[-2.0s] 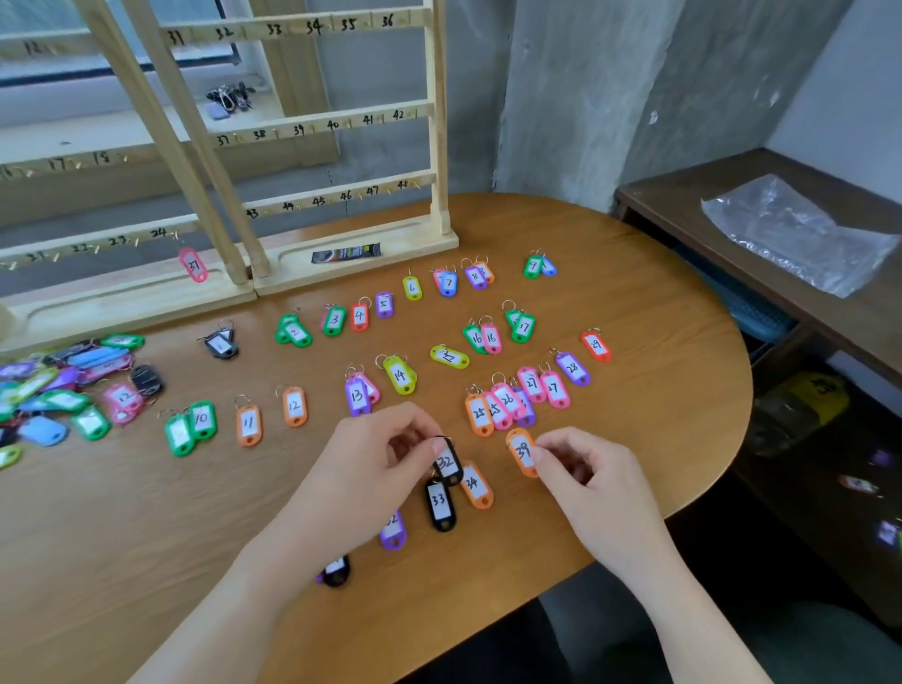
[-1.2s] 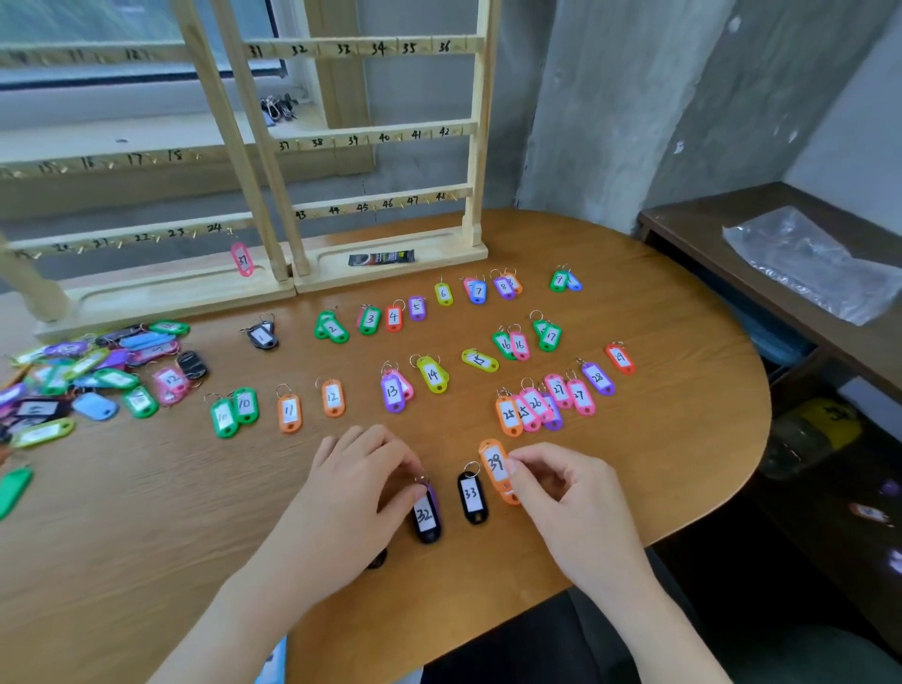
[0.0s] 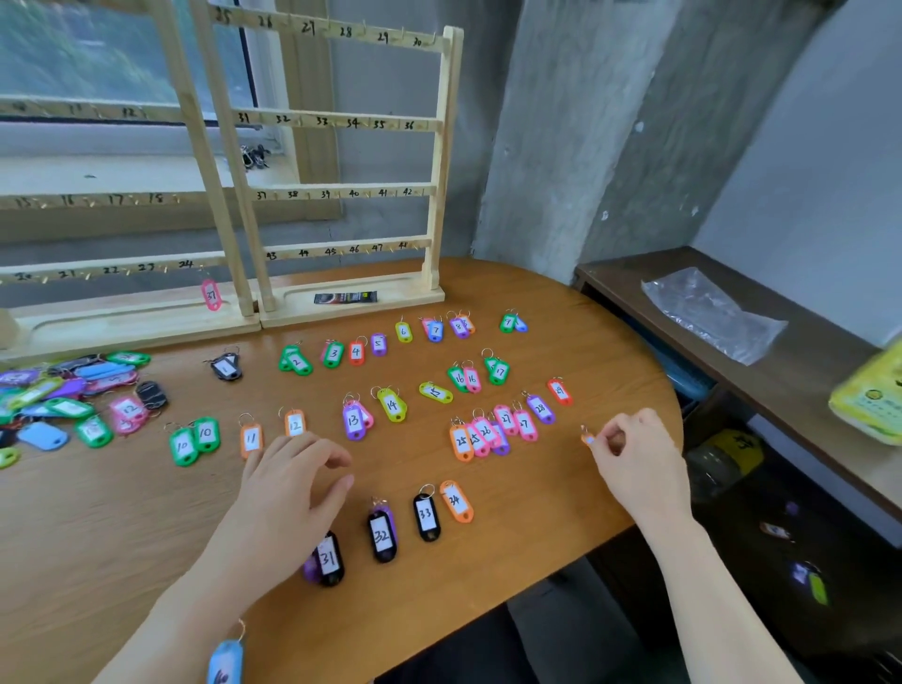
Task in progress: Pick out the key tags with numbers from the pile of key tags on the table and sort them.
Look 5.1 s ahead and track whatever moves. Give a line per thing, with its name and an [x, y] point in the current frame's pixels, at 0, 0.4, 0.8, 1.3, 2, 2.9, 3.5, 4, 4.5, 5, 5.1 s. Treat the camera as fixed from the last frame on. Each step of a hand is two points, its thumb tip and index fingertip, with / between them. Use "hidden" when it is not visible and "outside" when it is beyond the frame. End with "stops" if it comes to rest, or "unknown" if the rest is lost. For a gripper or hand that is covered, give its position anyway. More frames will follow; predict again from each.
green key tag 33: outside outside outside outside outside [8, 503] [262, 474] [410, 499] [431, 508] [427, 522] [427, 522]
pink key tag 12: [130, 410] [130, 410] [130, 410] [130, 410] [101, 377] [262, 402] [398, 416] [490, 454] [519, 463] [505, 468] [491, 469]
left hand: [346, 482]/[349, 473] [184, 514]/[187, 504] outside outside outside [17, 515]/[8, 509] [255, 462]/[256, 461] [404, 483]/[408, 492] [425, 474]/[430, 489] [408, 483]/[414, 482] [393, 481]/[398, 480]
right hand: [593, 438]/[605, 443] [504, 392]/[504, 397] [261, 391]/[265, 406] [115, 401]/[134, 400] [107, 370]/[92, 391] [265, 414]/[257, 425] [409, 421]/[392, 433] [496, 451]/[490, 466] [516, 468]/[507, 464] [501, 467]/[499, 472] [486, 462]/[483, 475]

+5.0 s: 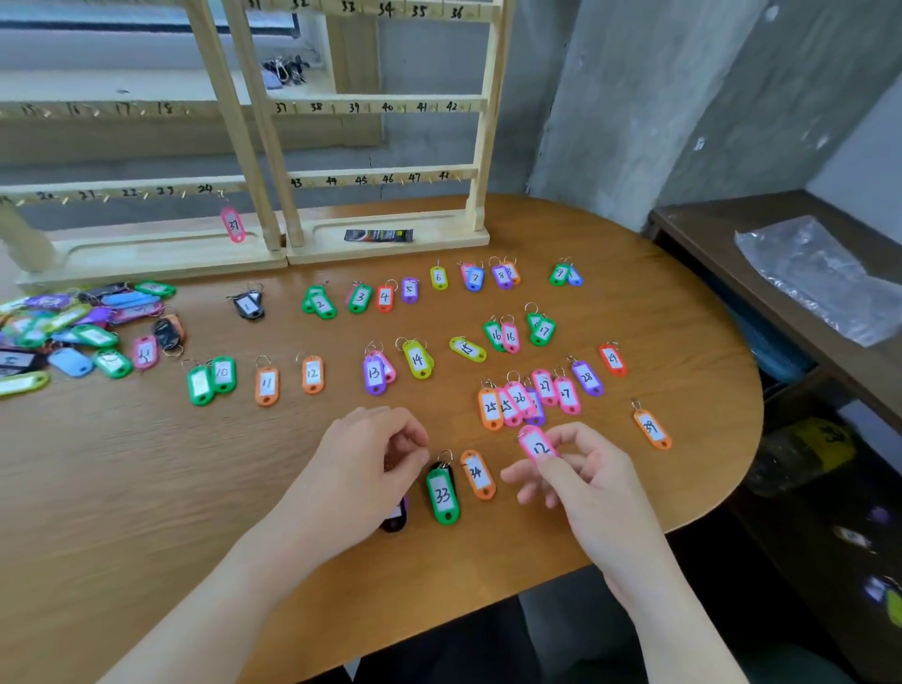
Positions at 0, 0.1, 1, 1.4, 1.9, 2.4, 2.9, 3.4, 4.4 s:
pink key tag 12: [537, 446] [519, 445] [311, 371] [310, 378] stops
pink key tag 11: [145, 351] [145, 351] [145, 351] [145, 351] [145, 351] [152, 334] [148, 338] [224, 365] [267, 381]
green key tag 18: [113, 362] [113, 362] [113, 362] [113, 362] [113, 362] [120, 362] [135, 366] [127, 379] [156, 393]
left hand: [424, 450]/[431, 450] [408, 446]/[412, 447] [99, 442]/[108, 444] [94, 414]/[100, 411] [61, 342]/[75, 333] [103, 347]/[94, 340] [123, 346]/[113, 342] [122, 346]/[111, 342] [129, 360]/[132, 369]
right hand: [532, 444]/[529, 449] [514, 437]/[510, 451] [315, 362]/[317, 380] [283, 335]/[297, 348] [108, 351]/[129, 343] [120, 347]/[133, 353] [127, 322]/[125, 334] [199, 346]/[212, 337] [252, 357]/[254, 355]

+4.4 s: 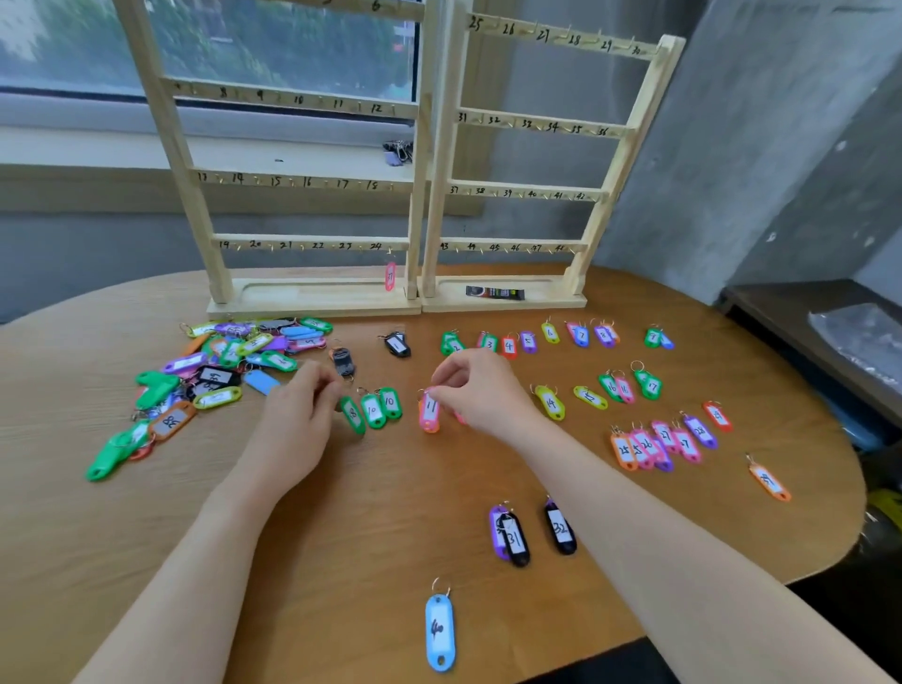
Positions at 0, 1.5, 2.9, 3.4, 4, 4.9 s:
pink key tag 11: [428, 412] hidden hidden [414, 407] [312, 465] [407, 415]
green key tag 18: [351, 415] [509, 399] [682, 379] stops
orange key tag 11: hidden hidden hidden [426, 433] [334, 468] [423, 423]
left hand: [335, 384]/[338, 392] [485, 386]/[495, 394] [675, 358]/[686, 356] [443, 400]/[452, 403] [300, 460]/[301, 458] [419, 402]/[408, 407]
right hand: [431, 390]/[433, 388] [537, 393]/[532, 400] [751, 377]/[748, 382] [596, 354]/[600, 362] [426, 365]/[425, 376] [497, 380]/[499, 391]

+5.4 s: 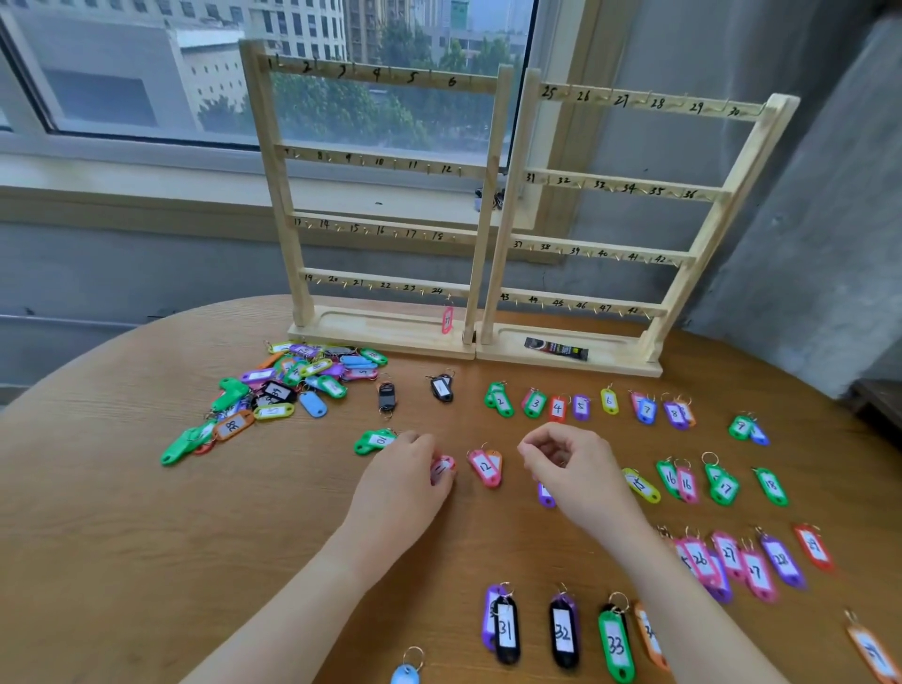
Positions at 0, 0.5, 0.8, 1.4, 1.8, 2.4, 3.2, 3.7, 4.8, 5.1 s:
green key tag 29: [330, 385] [330, 385] [330, 385] [339, 385] [344, 378] [361, 444] [426, 484] [482, 528] [840, 588] [866, 582]
blue key tag 34: [313, 403] [313, 403] [313, 403] [317, 409] [317, 404] [315, 401] [358, 450] [390, 483] [662, 578] [714, 587]
left hand: [456, 456]/[444, 449] [343, 424]/[337, 423] [319, 420]/[300, 399] [320, 417]/[311, 406] [314, 418]/[308, 417] [291, 397]/[295, 411] [353, 470]/[359, 440] [387, 473]/[395, 484] [674, 562]/[675, 560] [726, 568]/[731, 565]
right hand: [523, 446]/[521, 459] [448, 410]/[443, 421] [357, 393]/[359, 392] [337, 383]/[345, 383] [352, 380]/[345, 384] [365, 438]/[359, 448] [442, 479]/[423, 467] [498, 516]/[484, 513] [848, 567]/[834, 568] [866, 555]/[852, 561]

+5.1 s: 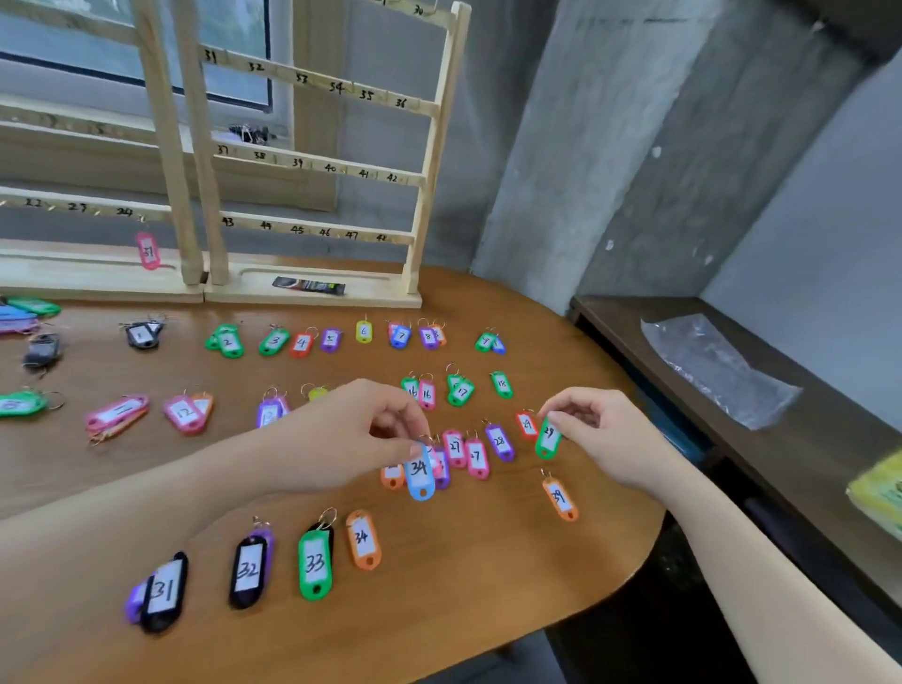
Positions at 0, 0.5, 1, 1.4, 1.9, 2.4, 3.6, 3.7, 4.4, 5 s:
green key tag 29: [548, 437] [537, 427] [526, 429] stops
blue key tag 34: [420, 472] [463, 458] [491, 471] [447, 512] [394, 524] [364, 544] hidden hidden hidden hidden
blue key tag 42: [9, 314] [9, 314] [9, 314] [9, 314] [9, 314] [9, 314] [9, 314] [9, 314] [2, 320] outside
left hand: [425, 450]/[427, 444] [463, 437]/[469, 435] [494, 449]/[496, 449] [453, 493]/[453, 487] [404, 496]/[409, 494] [389, 507]/[395, 498] outside outside outside outside
right hand: [548, 415]/[538, 422] [534, 403]/[523, 407] [545, 410]/[535, 414] [515, 480]/[506, 487] [494, 500]/[485, 509] [456, 500]/[449, 512] [4, 327]/[1, 332] outside outside outside

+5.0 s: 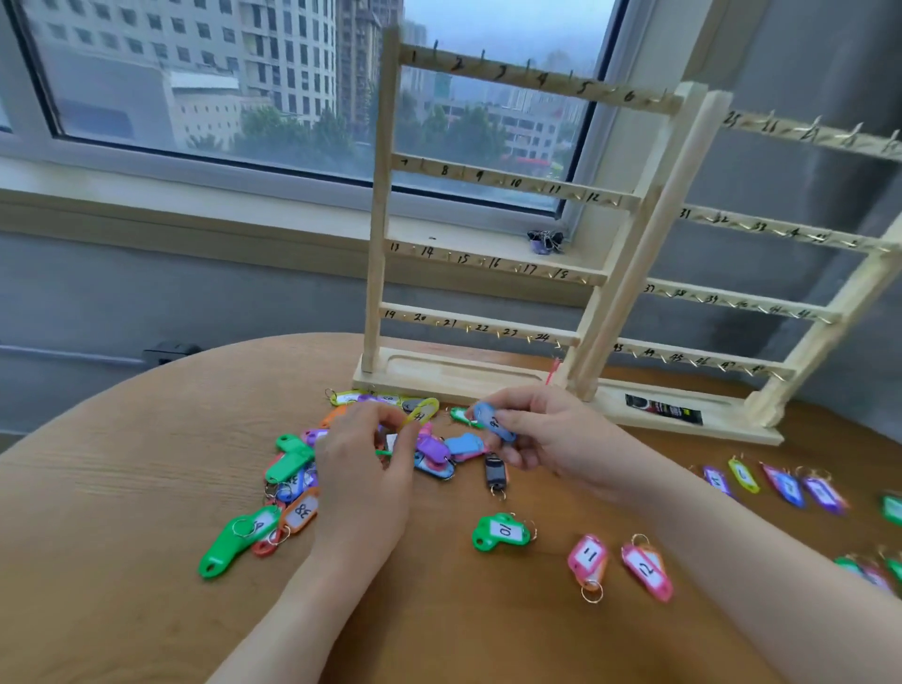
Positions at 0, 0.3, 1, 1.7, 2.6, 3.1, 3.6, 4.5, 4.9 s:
yellow key tag 41: [421, 412] [523, 451] outside outside outside outside hidden hidden hidden
blue key tag 42: [492, 422] [598, 463] outside outside outside outside hidden hidden hidden
orange key tag 38: [300, 512] [300, 512] [300, 512] [300, 512] [300, 512] [300, 512] [300, 512] [281, 477] [314, 488]
yellow numbered key tag: hidden [373, 500] [373, 500] [373, 500] [373, 500] [373, 500] [373, 500] [372, 507] [398, 518]
left hand: [411, 423]/[406, 430] [520, 463]/[526, 466] outside outside outside [365, 559]/[367, 563] [259, 466]/[258, 475] [296, 468]/[291, 476] [302, 482]/[307, 482]
right hand: [496, 416]/[471, 410] [600, 469]/[588, 467] outside outside outside [670, 652]/[673, 655] [389, 501]/[391, 495] [369, 528]/[392, 516] [367, 525]/[384, 510]

